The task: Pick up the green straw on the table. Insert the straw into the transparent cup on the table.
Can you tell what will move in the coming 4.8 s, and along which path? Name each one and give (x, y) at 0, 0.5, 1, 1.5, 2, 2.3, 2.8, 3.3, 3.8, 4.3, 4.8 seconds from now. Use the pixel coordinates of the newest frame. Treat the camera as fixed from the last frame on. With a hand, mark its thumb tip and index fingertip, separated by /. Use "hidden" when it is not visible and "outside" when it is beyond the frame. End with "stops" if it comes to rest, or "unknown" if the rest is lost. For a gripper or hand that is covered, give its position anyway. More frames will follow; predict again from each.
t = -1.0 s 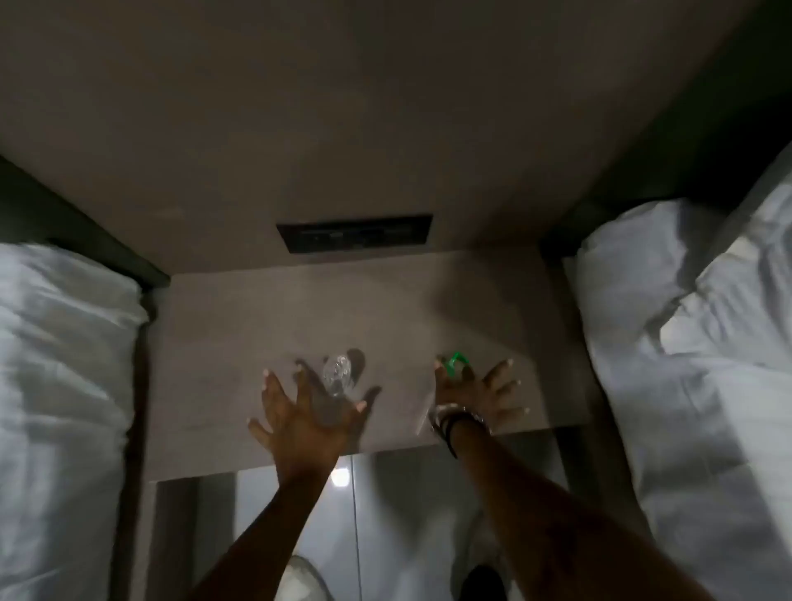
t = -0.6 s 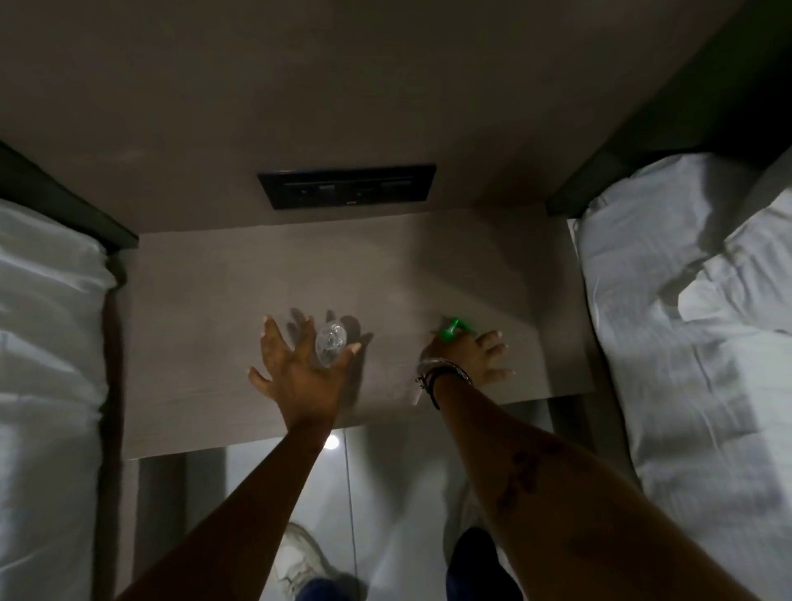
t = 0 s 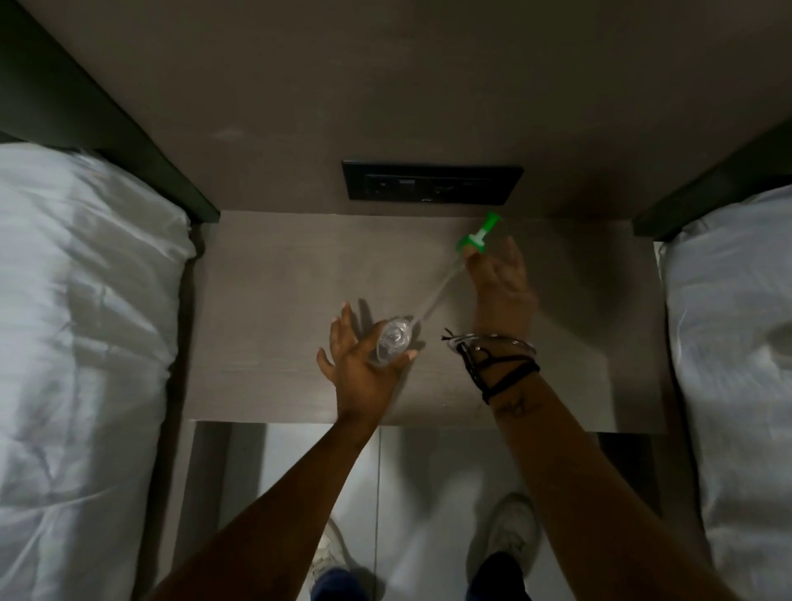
green pump top with straw tube: (476, 239) (411, 304) (403, 332) (400, 324) (399, 334) (396, 331) (403, 328) (405, 329) (401, 336) (399, 331) (405, 323)
right hand: (472, 255)/(499, 240) (402, 325)/(412, 310) (398, 351)/(396, 320) (385, 346)/(399, 314) (386, 350)/(405, 319) (384, 349)/(397, 323) (386, 362)/(401, 307) (395, 352)/(403, 324) (384, 359)/(399, 305) (390, 350)/(397, 324) (382, 343)/(402, 330)

